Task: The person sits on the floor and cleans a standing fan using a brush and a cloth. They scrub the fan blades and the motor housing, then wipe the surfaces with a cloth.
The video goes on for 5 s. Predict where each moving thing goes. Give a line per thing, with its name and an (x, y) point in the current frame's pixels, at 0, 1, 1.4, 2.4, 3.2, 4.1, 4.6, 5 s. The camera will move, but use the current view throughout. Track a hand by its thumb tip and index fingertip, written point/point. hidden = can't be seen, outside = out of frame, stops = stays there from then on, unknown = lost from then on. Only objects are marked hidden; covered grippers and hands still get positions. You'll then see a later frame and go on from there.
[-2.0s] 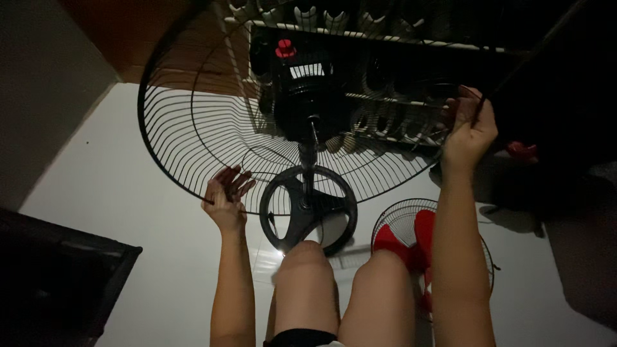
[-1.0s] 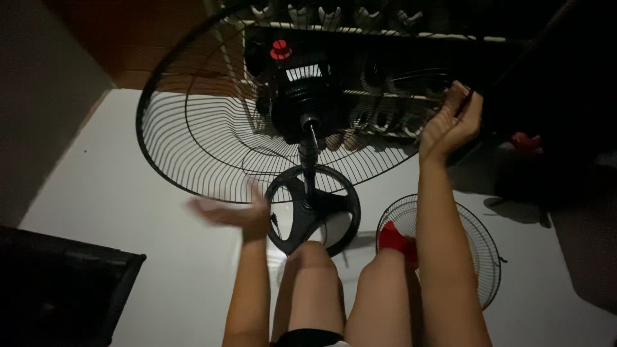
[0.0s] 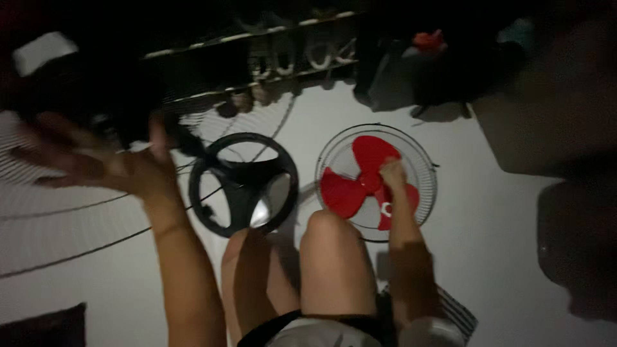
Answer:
black wire rear fan guard: (125, 164) (145, 129) (58, 136) (76, 109) (72, 112) (63, 107) (60, 113) (54, 115)
white plastic lock nut: (387, 209) (384, 210) (359, 131) (102, 129) (86, 114) (77, 116) (63, 124) (74, 124)
left hand: (162, 117)/(67, 126) (159, 115)/(80, 113) (165, 102)/(54, 102) (116, 102)/(58, 98) (110, 118)/(61, 99) (101, 114)/(51, 96) (110, 102)/(45, 97) (107, 108)/(38, 102)
right hand: (382, 165)/(385, 157) (376, 203)/(383, 198) (346, 139)/(368, 119) (125, 144)/(97, 114) (97, 127)/(86, 91) (94, 124)/(65, 91) (97, 112)/(39, 97) (115, 115)/(54, 93)

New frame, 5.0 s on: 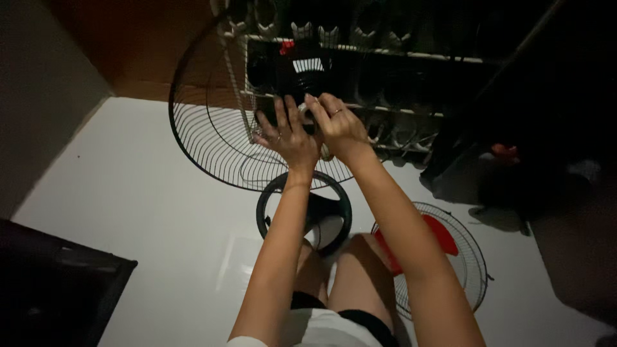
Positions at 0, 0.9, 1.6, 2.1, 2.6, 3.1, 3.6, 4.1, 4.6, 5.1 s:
black wire rear fan guard: (289, 106) (288, 102) (288, 93) (287, 97) (294, 102) (289, 93) stops
white plastic lock nut: (308, 113) (306, 110) (312, 111) (305, 107) (306, 109) (311, 101) (308, 103) stops
left hand: (314, 113)/(289, 97) (275, 130)/(259, 122) (313, 74)/(312, 41) (302, 134)/(300, 115) (303, 145)/(291, 116) (307, 115)/(297, 80) (302, 107)/(296, 78) (307, 106)/(297, 78) (315, 116)/(299, 80) (308, 113)/(299, 81)
right hand: (322, 117)/(312, 94) (308, 118)/(307, 97) (308, 116)/(313, 102) (308, 111)/(307, 91) (305, 112)/(306, 89) (308, 115)/(307, 87) (307, 119)/(311, 90) (305, 116)/(313, 89) (312, 111)/(307, 86) (308, 116)/(307, 92)

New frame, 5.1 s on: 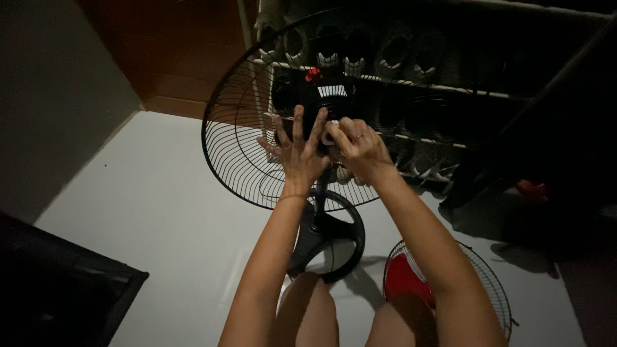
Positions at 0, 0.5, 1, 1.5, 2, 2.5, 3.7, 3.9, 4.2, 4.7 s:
left hand: (332, 142)/(326, 112) (332, 136)/(326, 112) (336, 137)/(326, 112) (331, 145)/(326, 112) (343, 146)/(326, 112) (334, 140)/(327, 112) (337, 154)/(326, 114) (334, 146)/(325, 114) (337, 150)/(326, 114) (323, 136)/(324, 111)
right hand: (333, 147)/(334, 124) (324, 144)/(343, 124) (319, 141)/(345, 124) (339, 132)/(336, 117) (337, 141)/(335, 122) (328, 141)/(345, 125) (340, 133)/(347, 130) (330, 139)/(349, 133) (326, 141)/(341, 122) (315, 144)/(349, 135)

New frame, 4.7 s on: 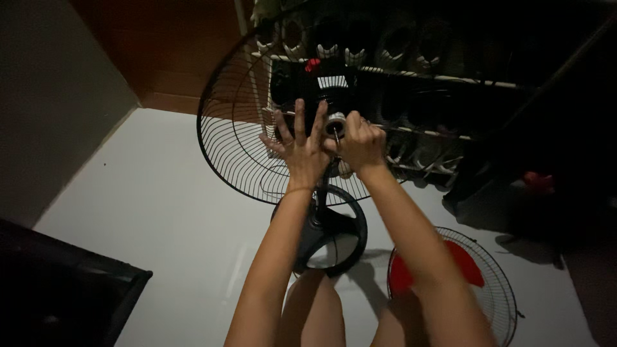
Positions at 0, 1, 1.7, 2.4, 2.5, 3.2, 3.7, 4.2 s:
black wire rear fan guard: (314, 116) (310, 117) (307, 121) (307, 121) (307, 121) (332, 154) (337, 150) (339, 149)
white plastic lock nut: (335, 125) (332, 125) (326, 127) (327, 126) (329, 130) (354, 153) stops
black standing fan body with motor housing: (331, 98) (331, 98) (331, 98) (327, 101) (328, 104) (346, 128) (347, 126) (350, 122)
left hand: (324, 129)/(325, 104) (321, 127)/(319, 103) (283, 221)/(280, 219) (329, 173)/(323, 159) (332, 176)/(326, 163) (291, 167)/(287, 159) (317, 124)/(320, 104) (324, 142)/(331, 119)
right hand: (315, 138)/(351, 128) (320, 130)/(346, 120) (328, 136)/(335, 115) (329, 138)/(336, 115) (329, 141)/(338, 117) (352, 167)/(363, 139) (349, 165)/(365, 138) (342, 161)/(367, 141)

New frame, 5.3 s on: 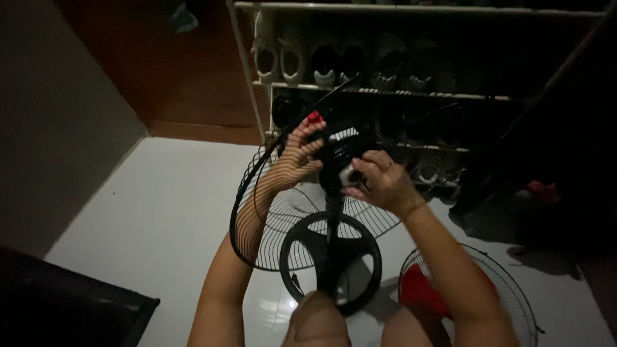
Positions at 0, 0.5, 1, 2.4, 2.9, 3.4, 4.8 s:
right hand: (347, 190)/(357, 160) (339, 185)/(364, 162) (354, 189)/(358, 164) (347, 184)/(362, 160) (339, 180)/(363, 162) (346, 181)/(356, 156) (346, 185)/(349, 162)

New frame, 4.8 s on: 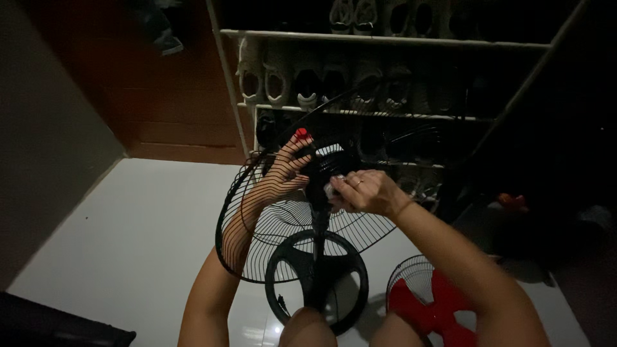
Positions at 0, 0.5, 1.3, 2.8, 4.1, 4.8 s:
black wire rear fan guard: (318, 185) (318, 187) (301, 195) hidden (298, 194) (298, 194)
white plastic lock nut: (335, 189) (334, 189) (334, 192) hidden (320, 185) (320, 185)
red three-blade fan propeller: (436, 314) (436, 314) (436, 314) (499, 320) (500, 276) (473, 268)
yellow-handled brush: hidden hidden hidden outside (520, 310) (491, 303)
black standing fan body with motor housing: (328, 166) (327, 166) (319, 168) (292, 173) stops
left hand: (309, 184)/(315, 161) (310, 185)/(315, 161) (282, 185)/(281, 161) (459, 322)/(441, 301) (451, 279)/(440, 271) (430, 270)/(424, 264)
right hand: (333, 201)/(335, 178) (328, 199)/(339, 174) (336, 207)/(350, 179) outside (539, 321)/(540, 317) (499, 308)/(495, 311)

